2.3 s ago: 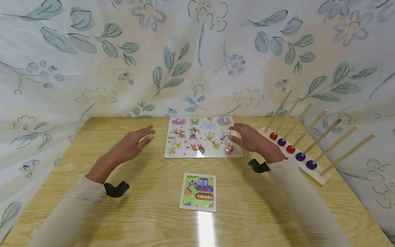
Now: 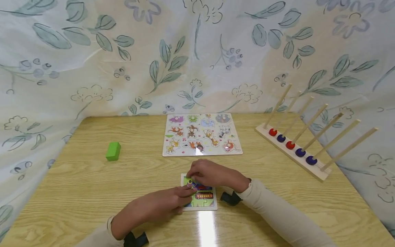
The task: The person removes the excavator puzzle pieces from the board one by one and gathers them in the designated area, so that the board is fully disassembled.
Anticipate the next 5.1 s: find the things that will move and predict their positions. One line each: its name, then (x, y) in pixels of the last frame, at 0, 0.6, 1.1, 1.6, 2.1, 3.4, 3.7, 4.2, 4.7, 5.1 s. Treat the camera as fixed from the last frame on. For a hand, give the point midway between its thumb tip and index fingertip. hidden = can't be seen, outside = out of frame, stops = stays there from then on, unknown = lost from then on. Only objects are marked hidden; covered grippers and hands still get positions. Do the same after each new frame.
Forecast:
green jigsaw corner piece with excavator arm: (188, 181) (188, 181) (187, 179) (187, 180) (187, 180) (215, 165) (218, 166) (221, 165) stops
right hand: (190, 180) (187, 178) (186, 176) (186, 176) (187, 177) (215, 160) (219, 160) (223, 162) stops

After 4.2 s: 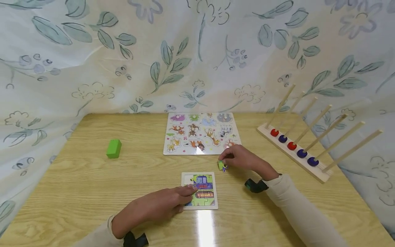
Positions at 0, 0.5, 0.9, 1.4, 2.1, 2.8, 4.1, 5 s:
right hand: (223, 162) (224, 162) (225, 161) (226, 161) (216, 167) (201, 170) (192, 176) (190, 176)

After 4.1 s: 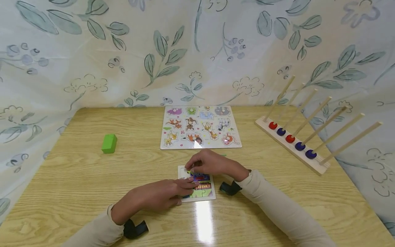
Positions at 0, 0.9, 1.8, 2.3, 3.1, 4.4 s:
jigsaw piece with blue excavator cab: (195, 174) (195, 173) (194, 174) (194, 172) (198, 171) (225, 157)
right hand: (189, 171) (187, 171) (191, 171) (194, 170) (198, 167) (227, 153)

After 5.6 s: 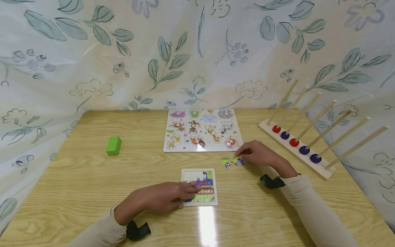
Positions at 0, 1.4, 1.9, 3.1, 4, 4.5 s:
right hand: (241, 157) (219, 165) (213, 172) (209, 172) (210, 182) (211, 179)

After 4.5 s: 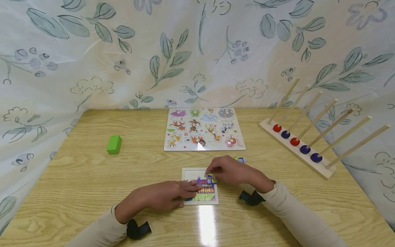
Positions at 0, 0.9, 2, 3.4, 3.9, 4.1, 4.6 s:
green and blue jigsaw corner piece: (211, 178) (221, 173) (244, 158) (250, 161) stops
right hand: (211, 177) (221, 168) (245, 154) (243, 153) (225, 162) (219, 166) (202, 177)

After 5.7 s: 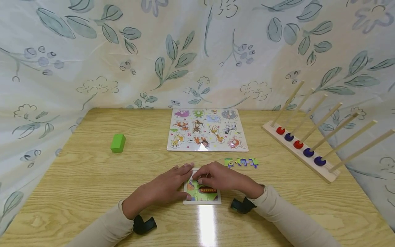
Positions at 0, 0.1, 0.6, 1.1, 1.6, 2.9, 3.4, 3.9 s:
green jigsaw piece with orange bucket: (193, 185) (193, 185) (193, 185) (193, 185) (196, 183) (216, 177) (226, 176) (231, 175)
right hand: (196, 181) (196, 181) (195, 181) (195, 182) (198, 179) (220, 173) (229, 172) (234, 172)

